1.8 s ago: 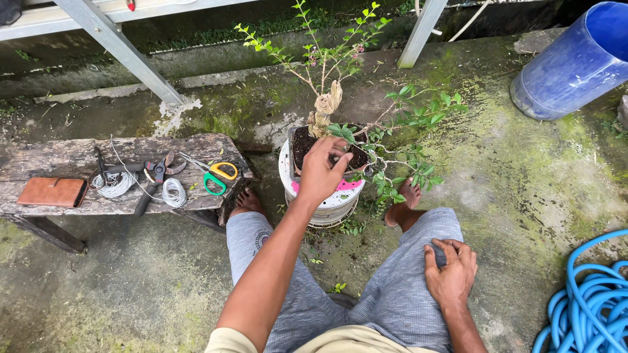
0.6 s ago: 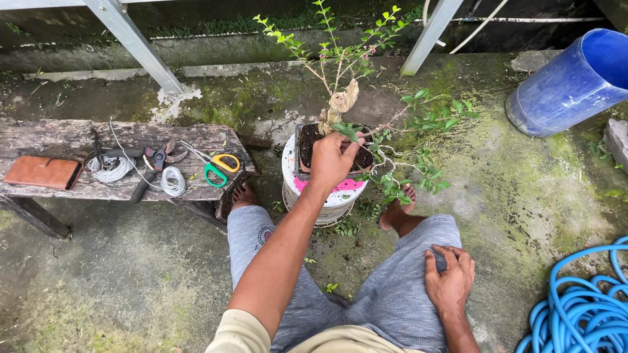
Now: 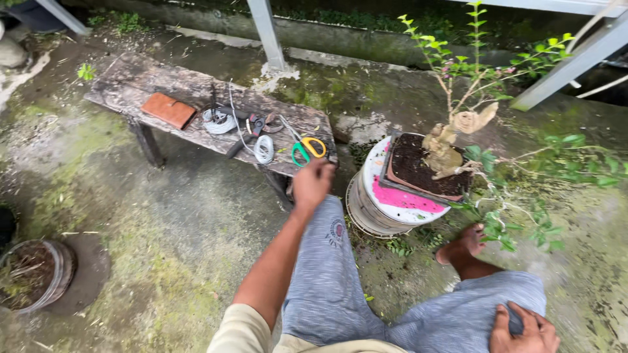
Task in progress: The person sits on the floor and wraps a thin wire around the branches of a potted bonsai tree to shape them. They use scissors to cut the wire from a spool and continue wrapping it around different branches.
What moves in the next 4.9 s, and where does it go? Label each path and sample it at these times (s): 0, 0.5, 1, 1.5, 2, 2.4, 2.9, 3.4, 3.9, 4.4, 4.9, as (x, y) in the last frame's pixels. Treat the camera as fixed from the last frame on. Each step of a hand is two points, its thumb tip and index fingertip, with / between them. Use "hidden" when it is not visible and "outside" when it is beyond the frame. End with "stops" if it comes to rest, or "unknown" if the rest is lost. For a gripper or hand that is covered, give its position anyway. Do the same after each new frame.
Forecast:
small coil of silver wire: (264, 149) (265, 149) (271, 153) (376, 285) (386, 301) (359, 290) (306, 252) (292, 239) (290, 235) (303, 264) outside
green and yellow scissors: (303, 145) (303, 145) (303, 145) (303, 145) (303, 145) (303, 145) (303, 145) (303, 145) (304, 150) (353, 241) (465, 320)
left hand: (331, 166)/(328, 163) (272, 152)/(247, 158) (277, 164)/(268, 167) (379, 306)/(372, 292) (367, 287)/(371, 277) (347, 276)/(360, 259) (290, 240)/(302, 238) (284, 235)/(294, 233) (280, 235)/(292, 233) (301, 248)/(323, 256) (372, 331)/(390, 330)
right hand: (503, 307)/(513, 305) (495, 308)/(504, 303) (491, 308)/(502, 303) (383, 281)/(389, 254) (398, 283)/(394, 279) (371, 278)/(369, 281) (326, 223)/(327, 226) (305, 170)/(312, 165) (303, 164)/(317, 159) (333, 249)/(341, 242) (420, 312)/(429, 313)

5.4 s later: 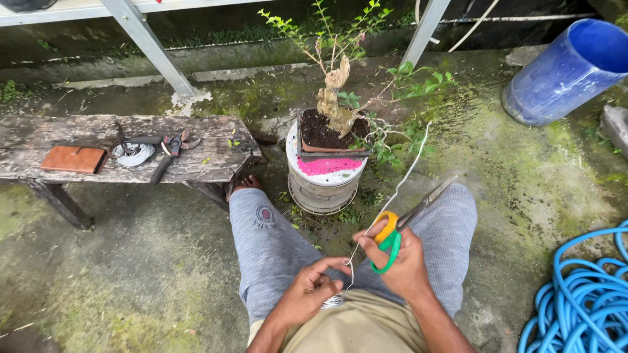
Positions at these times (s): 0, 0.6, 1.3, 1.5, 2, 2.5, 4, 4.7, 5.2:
small coil of silver wire: (332, 299) (332, 308) (293, 241) (295, 235) (251, 220) hidden (199, 156) stops
green and yellow scissors: (396, 229) (390, 237) (371, 262) (365, 257) (365, 248) (383, 278) (348, 252) (261, 229) (225, 180)
length of thin silver wire: hidden hidden hidden hidden (208, 138) (211, 124) (192, 123) (287, 196) (376, 213)
left hand: (343, 283)/(350, 264) (343, 281)/(345, 281) (290, 213)/(299, 212) (295, 209)/(302, 208) (237, 202)/(244, 198) (209, 141)/(207, 146) (185, 141)/(191, 143) (271, 233)/(277, 236) (235, 185)/(226, 174)
right hand: (362, 238)/(374, 234) (363, 245)/(367, 229) (365, 286)/(378, 259) (358, 280)/(384, 267) (359, 263)/(368, 245) (375, 290)/(389, 283) (348, 267)/(349, 261) (275, 212)/(274, 198) (339, 260)/(333, 264)

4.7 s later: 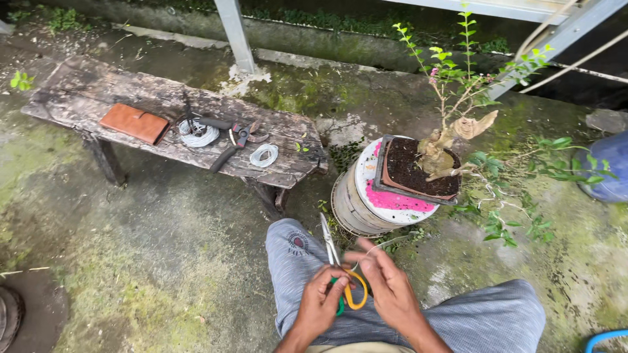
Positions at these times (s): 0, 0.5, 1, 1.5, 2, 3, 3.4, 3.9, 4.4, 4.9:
green and yellow scissors: (339, 274) (293, 193) (289, 161) (281, 166) stops
length of thin silver wire: (378, 246) (454, 279) (458, 310) (392, 287) (383, 258) (396, 263) (435, 270) (446, 261) (455, 277) (454, 267)
left hand: (346, 278)/(351, 282) (300, 198)/(293, 184) (282, 163)/(283, 160) (400, 235)/(411, 247) (350, 183)/(359, 181) (350, 170)/(351, 156) (407, 210)/(416, 202) (428, 255)/(424, 225) (447, 275)/(446, 276) (450, 264)/(456, 260)
right hand: (365, 263)/(357, 240) (401, 318)/(389, 316) (413, 339)/(409, 335) (387, 308)/(395, 326) (410, 314)/(391, 308) (436, 338)/(419, 320) (435, 310)/(435, 278) (489, 293)/(477, 281) (482, 295)/(466, 285) (480, 292)/(465, 279)

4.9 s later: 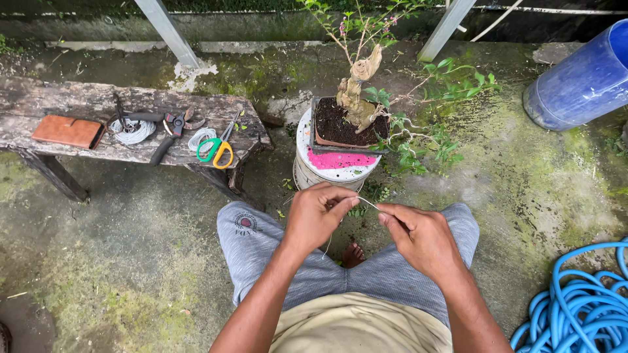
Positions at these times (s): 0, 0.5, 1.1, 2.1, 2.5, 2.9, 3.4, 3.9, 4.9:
length of thin silver wire: (359, 198) (356, 199) (354, 201) (357, 209) (365, 247) (367, 265) (441, 211) (443, 162) (377, 125)
left hand: (352, 196)/(358, 191) (351, 203)/(353, 197) (350, 201)/(351, 196) (355, 205)/(357, 201) (346, 247)/(346, 252) (356, 266)/(358, 269) (336, 215)/(341, 205) (311, 183)/(313, 182) (366, 123)/(367, 117)
right hand: (386, 217)/(373, 208) (380, 224)/(369, 213) (373, 227)/(365, 217) (373, 226)/(366, 221) (386, 251)/(379, 244) (379, 271)/(370, 261) (482, 253)/(476, 243) (470, 183)/(465, 178) (384, 135)/(385, 138)

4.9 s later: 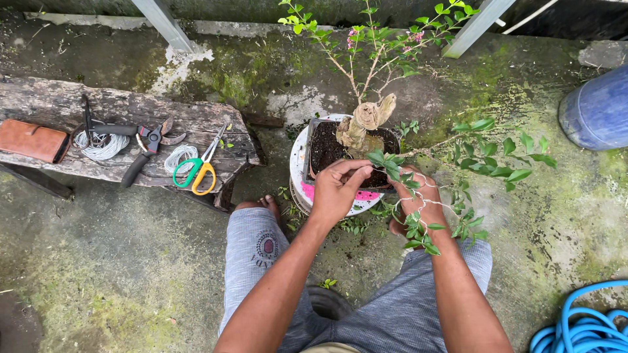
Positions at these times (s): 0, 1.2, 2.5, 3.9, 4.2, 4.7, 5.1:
length of thin silver wire: (383, 169) (389, 160) (378, 172) (377, 153) (385, 134) (399, 130) (403, 133)
left hand: (368, 170)/(370, 163) (377, 152)/(385, 147) (364, 179)/(367, 173) (359, 177)/(361, 172) (369, 164)/(370, 161) (374, 163)/(384, 154) (377, 151)/(386, 145)
right hand: (390, 177)/(391, 180) (412, 163)/(406, 161) (388, 170)/(387, 169) (409, 227)/(403, 230) (410, 192)/(411, 199) (417, 178)/(406, 176) (422, 168)/(416, 165)

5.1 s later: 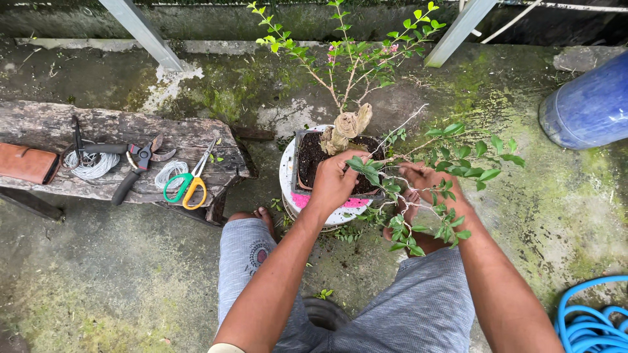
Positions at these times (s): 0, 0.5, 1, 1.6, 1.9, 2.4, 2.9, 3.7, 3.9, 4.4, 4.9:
length of thin silver wire: (386, 141) (396, 143) (396, 139) (387, 153) (388, 165) (388, 164) (386, 157) (381, 158) stops
left hand: (361, 160)/(369, 153) (366, 160)/(370, 157) (366, 159)/(369, 157) (364, 183)/(359, 167) (367, 181)/(363, 166) (365, 181)/(359, 172) (366, 175)/(361, 169) (362, 176)/(362, 167) stops
right hand: (406, 174)/(401, 172) (425, 134)/(422, 128) (412, 121)/(411, 127) (405, 131)/(405, 137) (412, 155)/(408, 156) (414, 161)/(406, 160) (418, 137)/(411, 140) (410, 141)/(403, 142) (406, 139)/(399, 139) stops

